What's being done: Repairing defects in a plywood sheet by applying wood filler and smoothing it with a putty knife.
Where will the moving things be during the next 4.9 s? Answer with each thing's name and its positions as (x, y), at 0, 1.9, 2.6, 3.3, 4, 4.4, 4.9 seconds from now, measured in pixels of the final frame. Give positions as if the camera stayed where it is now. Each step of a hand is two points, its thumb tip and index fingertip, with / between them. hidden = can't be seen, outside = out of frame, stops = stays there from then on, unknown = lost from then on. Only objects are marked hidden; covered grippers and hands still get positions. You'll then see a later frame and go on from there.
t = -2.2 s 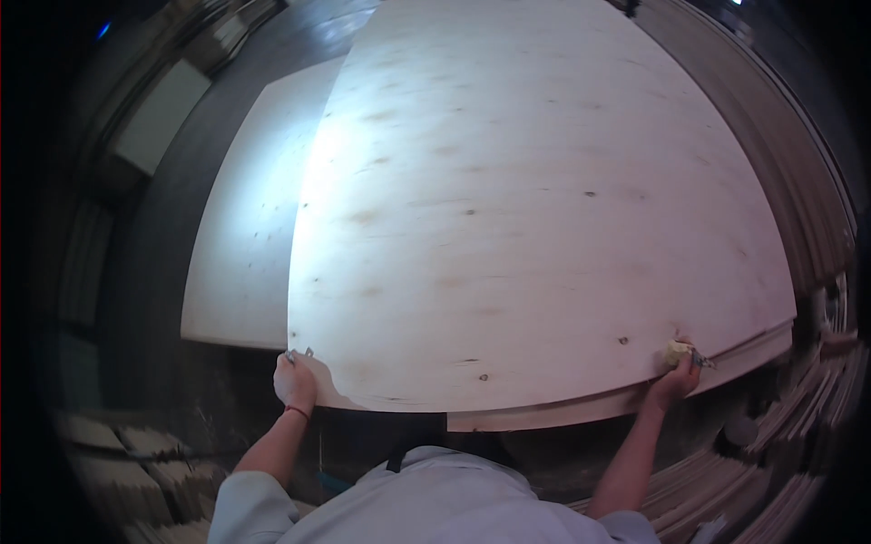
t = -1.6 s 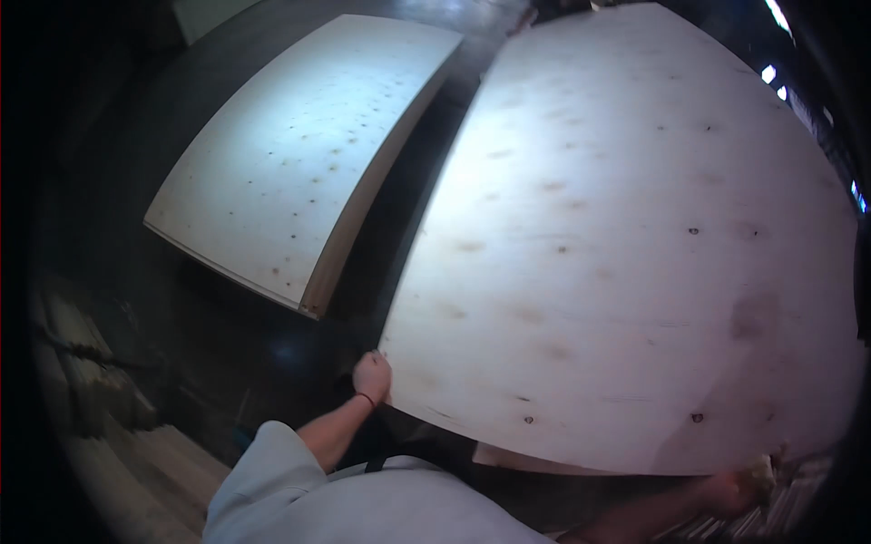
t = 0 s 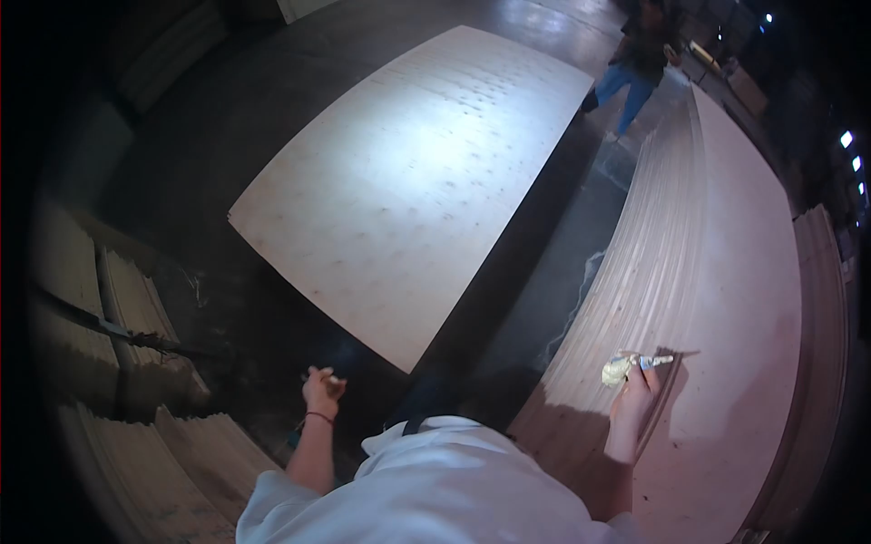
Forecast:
putty knife with lump of yellow filler: (630, 366) (567, 368) (615, 384) (679, 330) (682, 290) (643, 295) (612, 433)
small metal blade: (327, 381) hidden (625, 305) (631, 280) (661, 242) (676, 288) (666, 302)
left hand: (311, 364)/(328, 372) (602, 143)/(602, 148) (632, 313)/(615, 319) (628, 277)/(629, 282) (658, 239)/(657, 241) (673, 283)/(671, 284) (628, 325)/(624, 324)
right hand: (632, 365)/(629, 355) (571, 374)/(574, 366) (615, 385)/(620, 377) (680, 329)/(677, 338) (681, 292)/(681, 298) (648, 300)/(647, 298) (611, 432)/(612, 428)

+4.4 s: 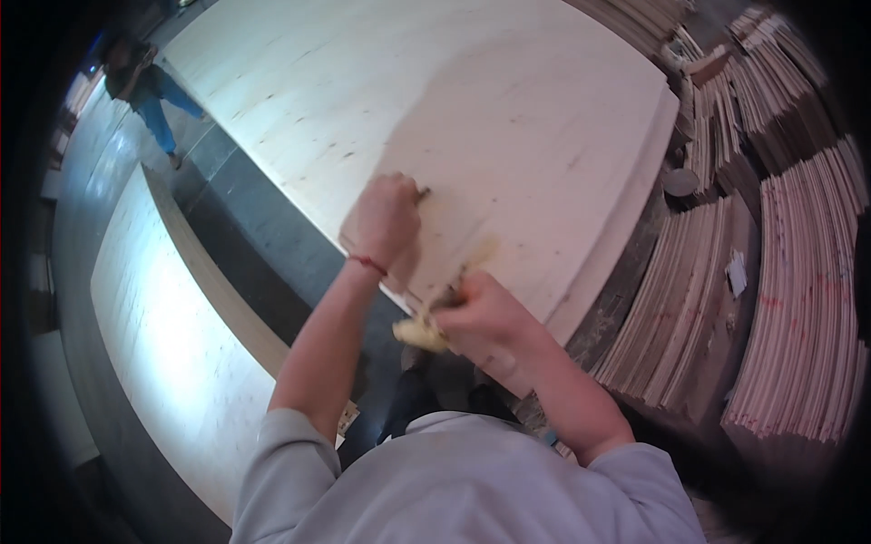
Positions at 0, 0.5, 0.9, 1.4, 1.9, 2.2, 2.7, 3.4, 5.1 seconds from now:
large plywood sheet with dark streaks: (429, 116) (429, 116) (445, 84) (420, 71) (434, 123) (420, 146) (387, 136) (356, 109) (92, 126)
putty knife with lump of yellow filler: (427, 324) (612, 374) (616, 376) (629, 374) (648, 346) (668, 248) (621, 145) (621, 121) hidden
small metal blade: (421, 196) (446, 245) (470, 290) (502, 351) (390, 424) (340, 451) (342, 422) (367, 445) (315, 393)
left hand: (409, 202)/(409, 204) (473, 356)/(471, 364) (492, 349)/(509, 368) (536, 343)/(530, 351) (430, 415)/(426, 433) (361, 446)/(360, 457) (345, 421)/(346, 425) (365, 435)/(369, 440) (312, 393)/(330, 382)
right hand: (439, 317)/(434, 308) (611, 378)/(606, 374) (614, 378)/(611, 374) (628, 375)/(628, 368) (654, 352)/(652, 338) (669, 249)/(666, 236) (622, 141)/(616, 138) (618, 117)/(613, 118) unknown

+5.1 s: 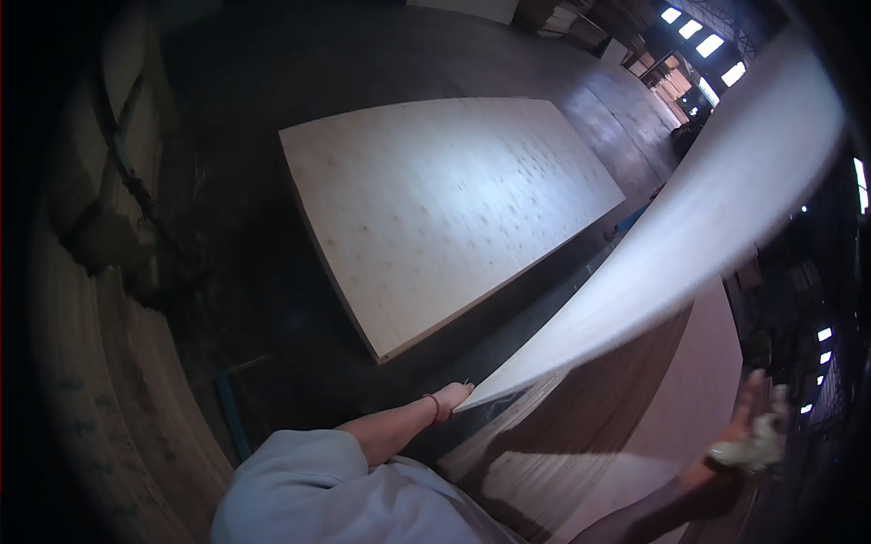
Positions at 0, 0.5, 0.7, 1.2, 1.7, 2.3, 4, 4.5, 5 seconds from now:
large plywood sheet with dark streaks: (694, 224) (453, 196) stops
putty knife with lump of yellow filler: (749, 452) (617, 451) (592, 439) (558, 367) (546, 367) (516, 486) (297, 117) (307, 115) (312, 112)
small metal blade: (467, 385) (479, 353) (484, 339) (498, 301) (545, 322) (511, 471) (205, 148) (230, 108) (249, 82)
left hand: (471, 385)/(472, 400) (372, 377)/(379, 384) (321, 379)/(314, 378) (515, 300)/(513, 319) (562, 322)/(568, 341) (513, 478)/(538, 460) (216, 149)/(212, 158) (210, 125)/(207, 125) (243, 83)/(245, 83)
right hand: (764, 428)/(770, 402) (622, 454)/(621, 446) (601, 444)/(597, 436) (566, 373)/(558, 362) (557, 371)/(549, 359) (527, 486)/(526, 473) (299, 116)/(295, 117) (306, 112)/(305, 116) (313, 110)/(313, 114)

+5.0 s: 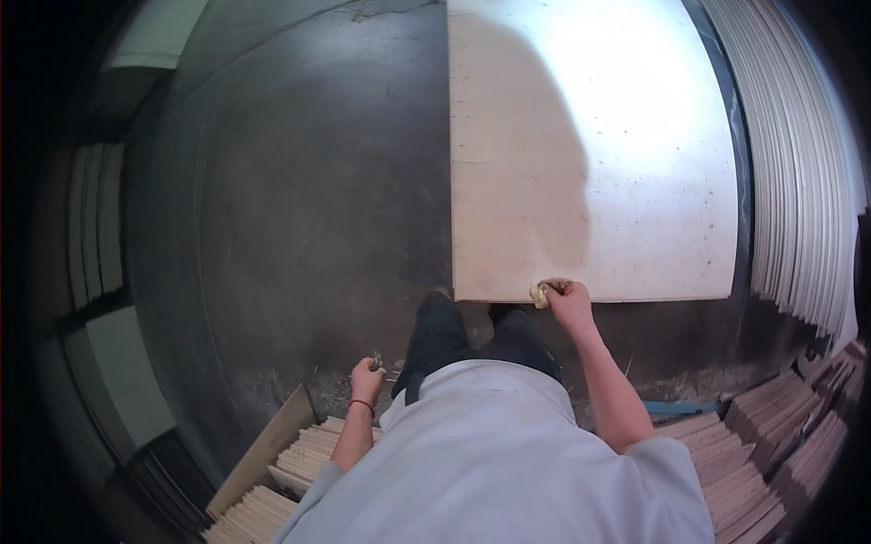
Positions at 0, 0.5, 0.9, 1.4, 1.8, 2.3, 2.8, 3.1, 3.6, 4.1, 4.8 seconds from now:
putty knife with lump of yellow filler: (544, 292) (486, 238) (483, 169) (440, 235) (497, 358) (596, 423) (687, 439) (729, 429) (765, 422) (793, 409) (819, 384)
small metal blade: (376, 360) (333, 244) (357, 232) (477, 141) hidden hidden hidden (747, 435) (784, 418) (806, 405) hidden
left hand: (378, 371)/(378, 368) (338, 242)/(343, 247) (354, 233)/(356, 236) (469, 143)/(468, 143) (459, 318)/(455, 318) (604, 394)/(598, 392) (721, 425)/(708, 433) (743, 442)/(752, 443) (776, 428)/(795, 428) (803, 419)/(806, 404) (839, 327)/(832, 335)
right hand: (546, 292)/(543, 288) (493, 235)/(495, 232) (483, 169)/(485, 170) (446, 236)/(445, 235) (501, 359)/(503, 357) (598, 424)/(595, 419) (687, 448)/(691, 436) (729, 432)/(732, 424) (768, 422)/(771, 413) (795, 409)/(796, 400) (820, 385)/(823, 378)

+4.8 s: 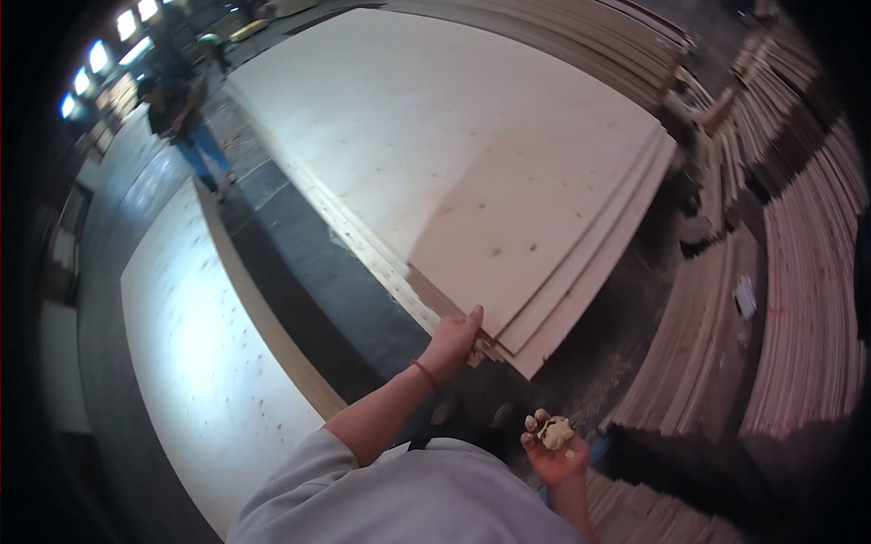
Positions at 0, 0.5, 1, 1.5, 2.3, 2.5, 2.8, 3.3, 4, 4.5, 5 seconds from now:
large plywood sheet with brown spots: (442, 150) (451, 130) (428, 165) (416, 188) (477, 185) stops
putty knife with lump of yellow filler: (555, 432) (585, 375) (586, 353) (555, 347) (632, 373) (640, 375) (636, 375) (625, 366) (641, 359) (634, 374) (653, 341)
small metal blade: hidden hidden hidden (290, 410) (583, 355) (593, 350) (590, 348) (575, 340) (600, 334) (585, 329) (597, 339)
left hand: (480, 306)/(484, 337) (480, 301)/(481, 322) (409, 345)/(413, 346) (310, 415)/(307, 410) (566, 372)/(575, 354) (579, 370)/(591, 348) (575, 371)/(586, 346) (562, 363)/(569, 339) (594, 347)/(594, 328) (575, 348)/(579, 328) (579, 347)/(595, 328)
right hand: (571, 420)/(555, 412) (592, 366)/(578, 360) (601, 335)/(577, 327) (562, 335)/(547, 329) (632, 362)/(621, 359) (641, 361)/(629, 360) (636, 360)/(620, 353) (629, 351)/(607, 336) (642, 348)/(634, 349) (632, 369)/(627, 372) (647, 324)/(650, 326)

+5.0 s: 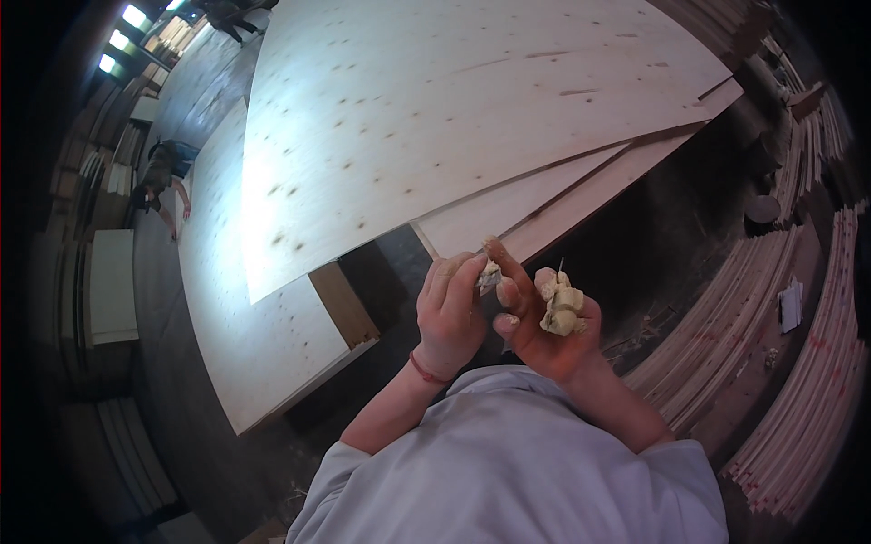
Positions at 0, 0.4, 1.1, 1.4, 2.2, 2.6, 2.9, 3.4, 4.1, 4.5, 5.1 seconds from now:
putty knife with lump of yellow filler: (561, 305) (544, 322) (531, 331) (517, 337) (521, 330) (543, 275) (524, 276) (542, 252) (503, 259) (475, 283) (610, 288)
small metal blade: (489, 276) (479, 281) (474, 274) (487, 269) (484, 253) (488, 259) (500, 268) (443, 242) (441, 271) (489, 275) (588, 283)
left hand: (466, 279)/(480, 259) (462, 281)/(468, 261) (462, 283)/(462, 260) (496, 284)/(481, 259) (484, 263)/(475, 249) (478, 271)/(488, 261) (485, 271)/(483, 278) (432, 250)/(432, 258) (441, 279)/(442, 263) (455, 311)/(439, 246) (614, 316)/(613, 247)
right hand: (567, 278)/(555, 280) (546, 301)/(534, 305) (535, 311)/(516, 313) (517, 331)/(498, 323) (521, 322)/(504, 316) (553, 264)/(535, 260) (529, 267)/(512, 263) (546, 246)/(540, 240) (508, 256)/(505, 247) (488, 268)/(474, 256) (619, 284)/(607, 269)

